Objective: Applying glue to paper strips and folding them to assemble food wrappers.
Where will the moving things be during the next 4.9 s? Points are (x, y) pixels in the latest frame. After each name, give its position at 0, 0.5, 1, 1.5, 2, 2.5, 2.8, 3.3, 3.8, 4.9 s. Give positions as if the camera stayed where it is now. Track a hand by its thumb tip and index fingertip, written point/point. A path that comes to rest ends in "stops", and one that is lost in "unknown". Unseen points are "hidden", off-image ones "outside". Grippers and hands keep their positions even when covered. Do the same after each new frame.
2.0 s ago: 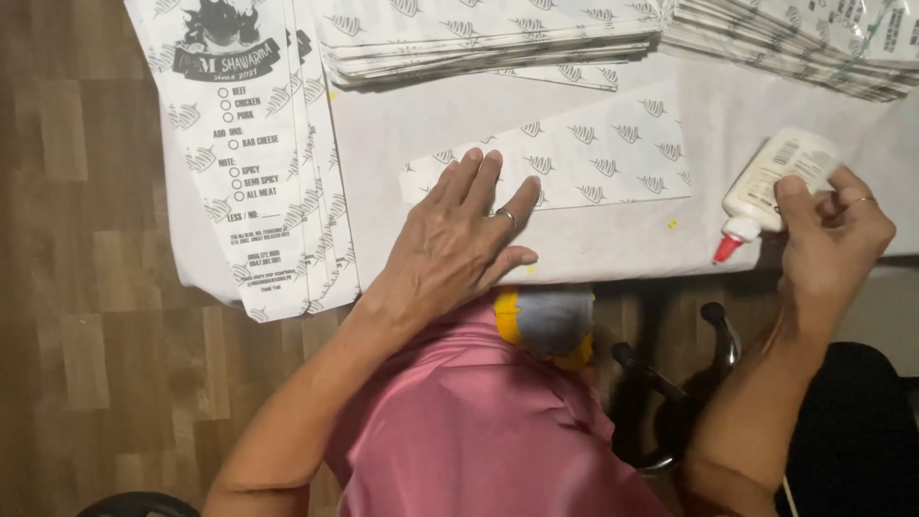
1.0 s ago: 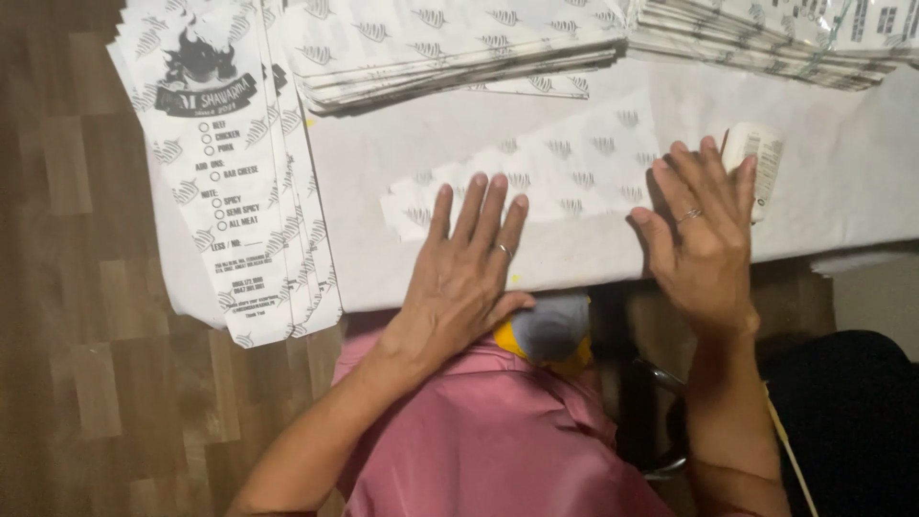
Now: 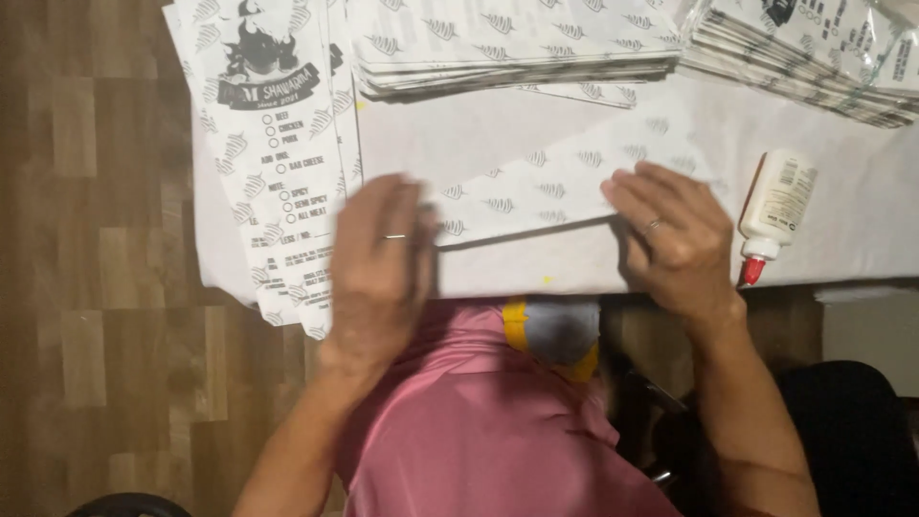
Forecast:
white glue bottle with red tip: (777, 205) (782, 206) (800, 218) (773, 211) (819, 200) (624, 215) (540, 226) (791, 197) (810, 207) (810, 207)
printed paper shawarma wrapper: (560, 180) (582, 182) (588, 183) (588, 182) (594, 177) (580, 181) (578, 170) (576, 183) (588, 183) (586, 181)
left hand: (428, 212)/(415, 184) (525, 226)/(520, 211) (522, 213)/(508, 220) (504, 192)/(490, 194) (502, 185)/(491, 189) (493, 166)/(489, 173) (487, 167)/(488, 176) (520, 282)/(528, 227) stops
right hand: (625, 201)/(606, 188) (760, 210)/(791, 177) (777, 239)/(838, 212) (749, 215)/(789, 201) (792, 206)/(849, 195) (597, 234)/(640, 210) (523, 247)/(556, 213) (794, 187)/(814, 172) (614, 226)/(609, 215) (658, 231)/(664, 215)

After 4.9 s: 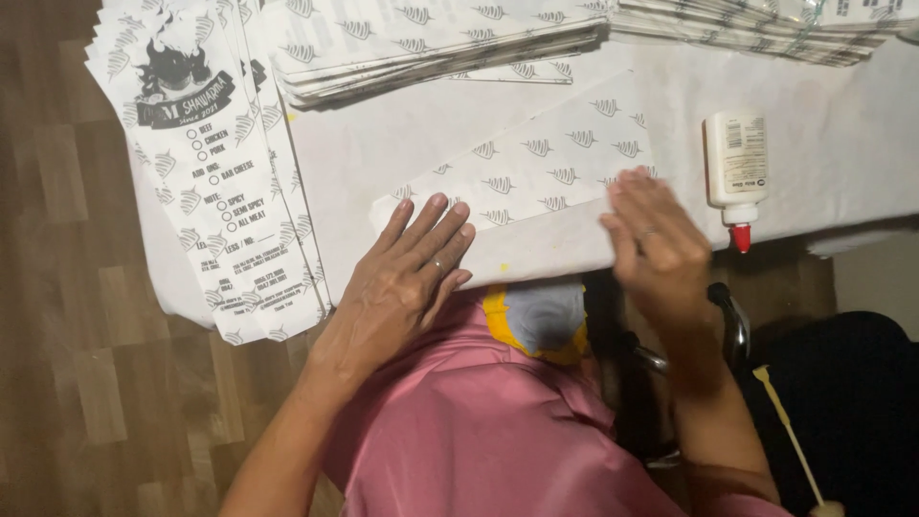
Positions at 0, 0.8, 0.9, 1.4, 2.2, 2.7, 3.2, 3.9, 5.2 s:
white glue bottle with red tip: (737, 169) (737, 169) (737, 169) (737, 169) (737, 169) (737, 169) (737, 169) (738, 138) (763, 115)
printed paper shawarma wrapper: (524, 167) (521, 180) (517, 175) (513, 171) (532, 174) (346, 157) (178, 155) (160, 176) (160, 176)
printed paper shawarma wrapper: (442, 24) (442, 24) (442, 24) (442, 24) (442, 24) (503, 1) (510, 141) (517, 133) (518, 125)
left hand: (466, 270)/(474, 227) (523, 271)/(504, 234) (525, 269)/(505, 231) (481, 201)/(445, 159) (548, 281)/(485, 177) (301, 255)/(298, 216) (226, 182)/(169, 159) (455, 192)/(455, 176) (428, 156)/(421, 161)
right hand: (608, 208)/(610, 192) (505, 196)/(499, 151) (515, 192)/(523, 122) (554, 182)/(583, 85) (590, 131)/(629, 67) (530, 40)/outside (589, 154)/(576, 149) (742, 125)/(762, 111) (741, 114)/(804, 99)

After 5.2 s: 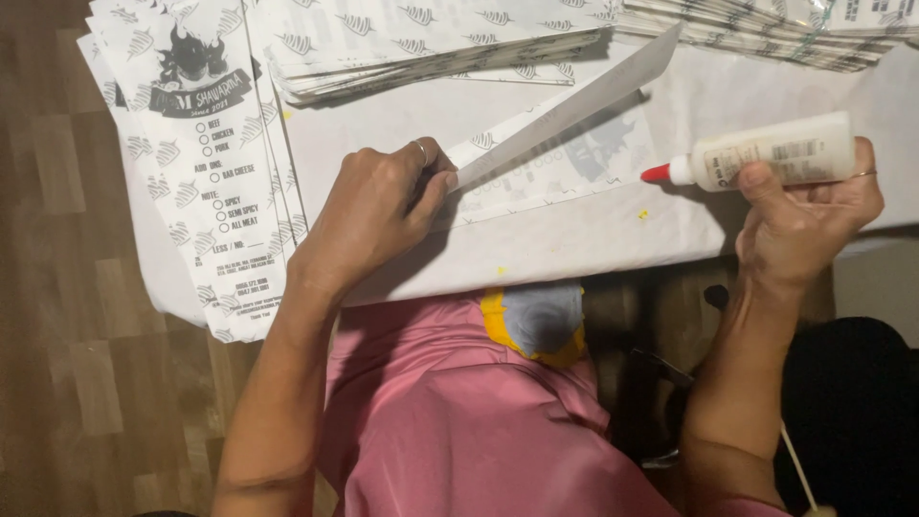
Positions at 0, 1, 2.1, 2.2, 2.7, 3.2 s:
white glue bottle with red tip: (761, 155) (523, 193) (759, 175) (759, 175) (759, 175) hidden
printed paper shawarma wrapper: (528, 155) (503, 152) (529, 166) (524, 174) (521, 217) (273, 161)
left hand: (443, 176)/(437, 182) (445, 185)/(440, 181) (541, 282)/(501, 169) (552, 288)/(512, 165) (482, 247)/(509, 233) (211, 230)/(171, 199)
right hand: (742, 159)/(802, 147) (529, 207)/(560, 173) (611, 222)/(658, 133) (559, 231)/(577, 139) (637, 136)/(656, 91) (733, 115)/(734, 77)

